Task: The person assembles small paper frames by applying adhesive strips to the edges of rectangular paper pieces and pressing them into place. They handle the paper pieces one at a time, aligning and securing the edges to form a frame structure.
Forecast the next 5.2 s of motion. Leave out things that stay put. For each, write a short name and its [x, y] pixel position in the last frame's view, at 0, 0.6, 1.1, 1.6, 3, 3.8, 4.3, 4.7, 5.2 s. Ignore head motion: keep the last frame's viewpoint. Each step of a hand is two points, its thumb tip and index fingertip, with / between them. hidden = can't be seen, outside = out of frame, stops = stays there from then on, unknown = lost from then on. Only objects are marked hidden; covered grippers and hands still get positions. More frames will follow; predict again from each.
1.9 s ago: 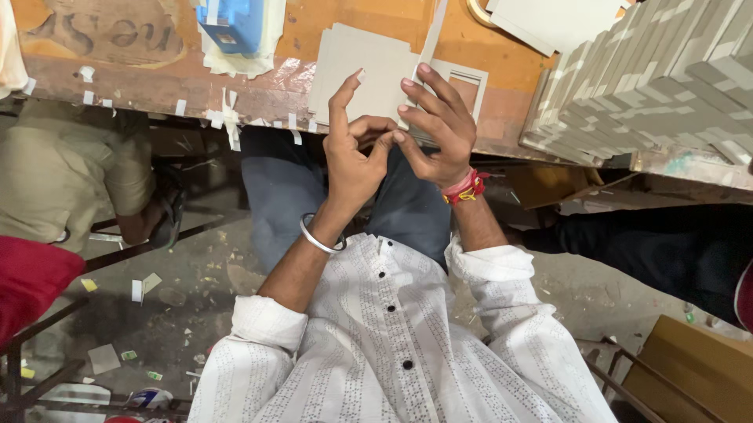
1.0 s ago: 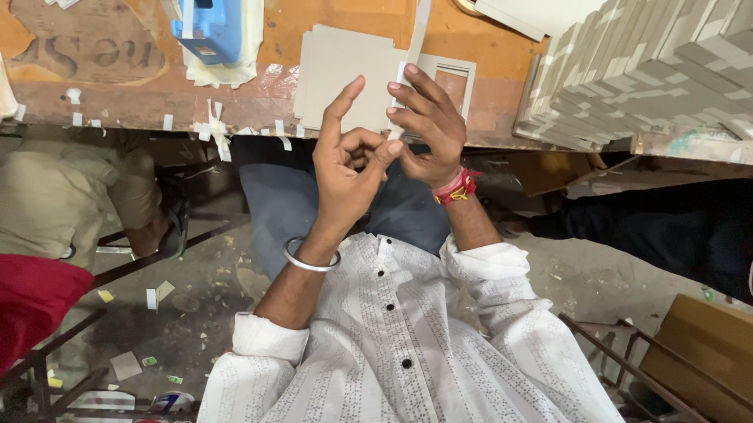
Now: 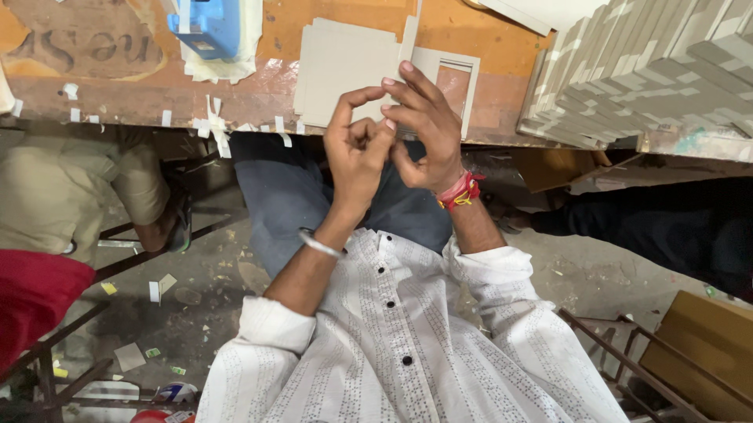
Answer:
grey paper window frame with white lining: [407, 53] [410, 63] [402, 57] [440, 75] [399, 72] [390, 87] [398, 79] [395, 72] [399, 79]
left hand: [392, 121]/[382, 94] [385, 128]/[385, 120] [383, 105]/[374, 135] [376, 171]/[360, 147] [379, 145]/[372, 129] [389, 166]/[380, 154] [396, 157]/[388, 146] [397, 152]/[389, 140] [258, 103]/[258, 96]
right hand: [394, 131]/[388, 110] [389, 124]/[399, 85] [387, 129]/[393, 90] [425, 139]/[459, 124] [385, 151]/[388, 144] [395, 159]/[416, 140] [397, 149]/[398, 136] [396, 148]/[397, 135] [383, 155]/[397, 140]

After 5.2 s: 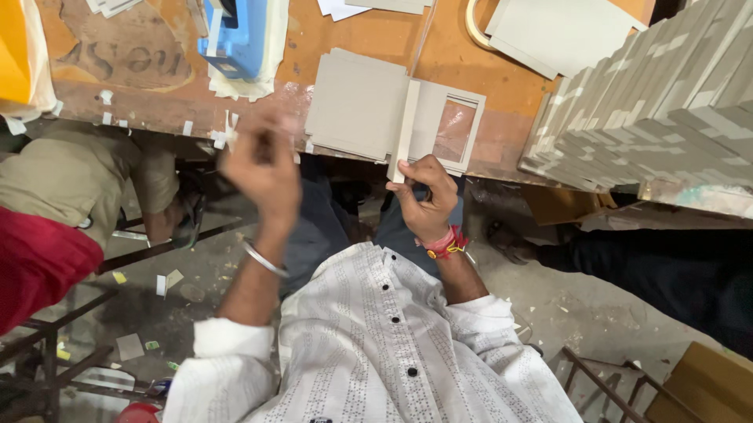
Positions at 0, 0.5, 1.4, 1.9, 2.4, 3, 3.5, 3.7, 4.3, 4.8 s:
short white tape strip: hidden hidden [242, 114] [387, 170] [386, 167] [393, 164] [392, 166] [388, 167] hidden hidden
short white tape strip: hidden hidden [201, 111] [352, 144] [348, 138] [359, 143] [361, 156] [360, 154] [361, 121] [363, 125]
left hand: [279, 123]/[279, 117] [222, 60]/[217, 82] [246, 116]/[206, 110] [384, 176]/[355, 140] [384, 171]/[353, 136] [386, 170]/[363, 146] [380, 172]/[363, 154] [383, 176]/[362, 153] [394, 153]/[364, 117] [395, 154]/[367, 121]
right hand: [389, 178]/[402, 166] [388, 175]/[399, 161] [389, 175]/[399, 161] [390, 174]/[397, 158] [388, 176]/[394, 158] [385, 185]/[399, 157] [382, 171]/[398, 156] [380, 171]/[396, 155] [391, 175]/[401, 145] [390, 172]/[402, 145]

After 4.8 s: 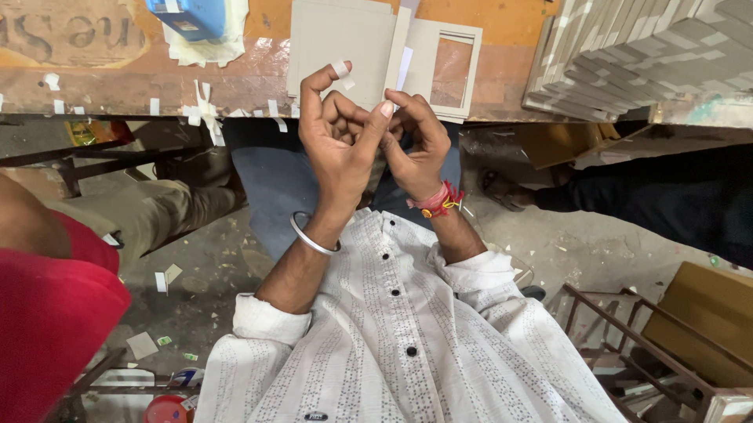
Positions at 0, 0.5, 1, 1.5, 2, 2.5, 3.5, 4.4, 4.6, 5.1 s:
grey paper window frame with white lining: [399, 49] [399, 50] [375, 66] [385, 146] [410, 62] [388, 60] [400, 19] [395, 16] [389, 21] [389, 26]
short white tape strip: [342, 73] [345, 76] [306, 83] [318, 140] [313, 40] [294, 24] outside outside outside outside
left hand: [385, 105]/[346, 67] [383, 107]/[349, 72] [353, 118]/[306, 81] [360, 178]/[320, 138] [374, 95]/[311, 44] [388, 119]/[362, 50] [283, 11]/outside [289, 10]/outside [294, 7]/[268, 11] [295, 5]/outside
right hand: [381, 127]/[391, 93] [378, 128]/[389, 93] [368, 138]/[373, 95] [402, 124]/[412, 116] [440, 41]/[462, 8] [410, 68]/[413, 74] [384, 72]/[395, 47] [389, 96]/[391, 57] [390, 107]/[389, 67] [390, 100]/[389, 69]

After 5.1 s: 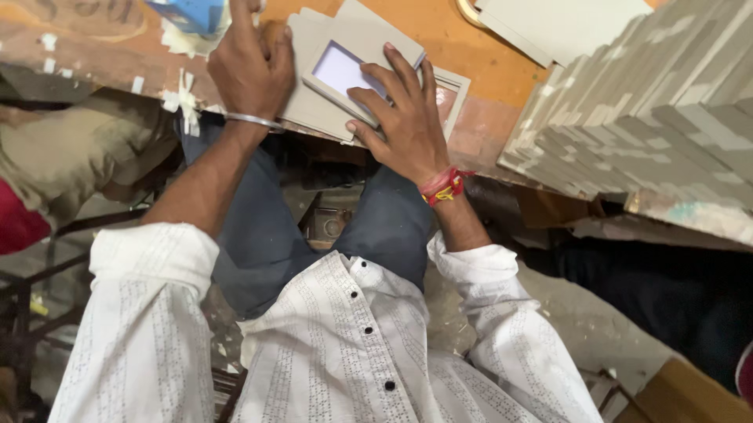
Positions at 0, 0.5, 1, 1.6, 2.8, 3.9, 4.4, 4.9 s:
grey paper window frame with white lining: [360, 61] [358, 56] [336, 89] [348, 75] [350, 74] [346, 85] [340, 94] [339, 95]
short white tape strip: [255, 9] [259, 14] [260, 21] [263, 29] [300, 46] [300, 72] [323, 142] [329, 137]
left hand: [286, 26]/outside [280, 34]/[256, 13] [280, 32]/[265, 64] [274, 44]/[255, 31] [316, 103]/[301, 46] [310, 115]/[300, 68] [322, 144]/[325, 153] [329, 138]/[333, 150]
right hand: [350, 125]/[354, 98] [347, 110]/[358, 90] [349, 114]/[359, 113] [345, 112]/[360, 109] [356, 135]/[356, 93] [368, 139]/[373, 125] [366, 148]/[370, 132] [365, 149]/[373, 133]

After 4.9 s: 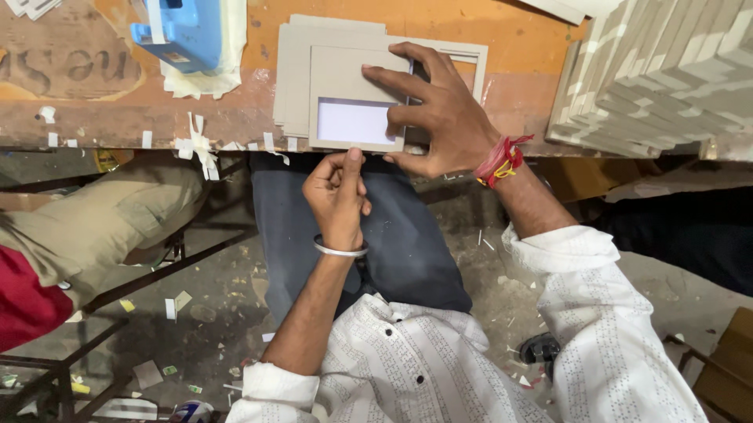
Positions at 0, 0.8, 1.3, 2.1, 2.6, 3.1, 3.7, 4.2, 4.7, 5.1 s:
grey paper window frame with white lining: [359, 99] [360, 100] [351, 100] [351, 100] [362, 178] [367, 150] [358, 89] [361, 84] stops
short white tape strip: [354, 148] [361, 150] [360, 148] [359, 146] hidden hidden [322, 81] stops
left hand: [356, 150]/[362, 162] [362, 158]/[370, 162] [359, 158]/[368, 162] [357, 156]/[363, 161] [367, 202]/[354, 186] [356, 209]/[347, 195] [353, 165]/[322, 118] [342, 143]/[334, 122] stops
right hand: [400, 154]/[406, 133] [373, 157]/[383, 136] [366, 155]/[379, 138] [375, 169]/[381, 141] [372, 223]/[388, 218] [368, 203]/[373, 196] [378, 159]/[379, 43] [383, 146]/[360, 54] [383, 136]/[357, 55] [388, 138]/[371, 69]

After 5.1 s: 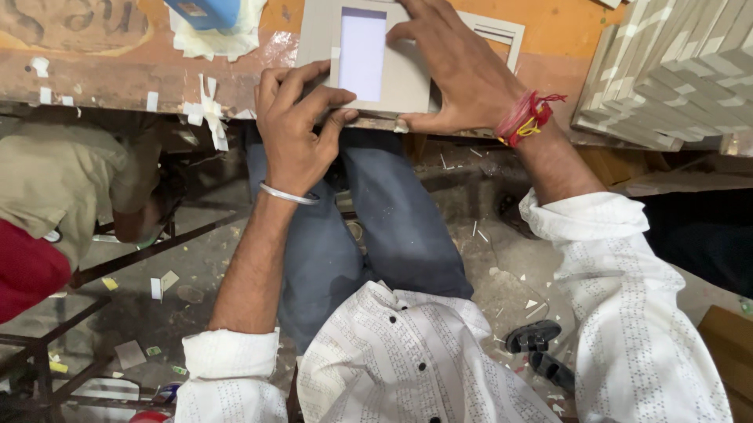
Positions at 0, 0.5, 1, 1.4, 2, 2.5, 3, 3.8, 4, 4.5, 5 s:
white tape strip: hidden hidden hidden hidden hidden hidden hidden hidden [159, 28] [242, 59] [338, 93]
left hand: [353, 113]/[345, 96] [348, 113]/[345, 97] [348, 109]/[346, 97] [242, 73]/[147, 56] outside outside outside [161, 23]/outside [170, 30]/[111, 9] [283, 93]/[219, 55] [381, 112]/[337, 85]
right hand: [402, 116]/[393, 40] [396, 121]/[403, 59] [391, 123]/[404, 64] [398, 124]/[406, 60] [402, 120]/[410, 55] [399, 118]/[407, 54] [399, 118]/[406, 55] [397, 123]/[408, 61] [396, 123]/[407, 63] [395, 121]/[404, 62] [395, 123]/[404, 68]

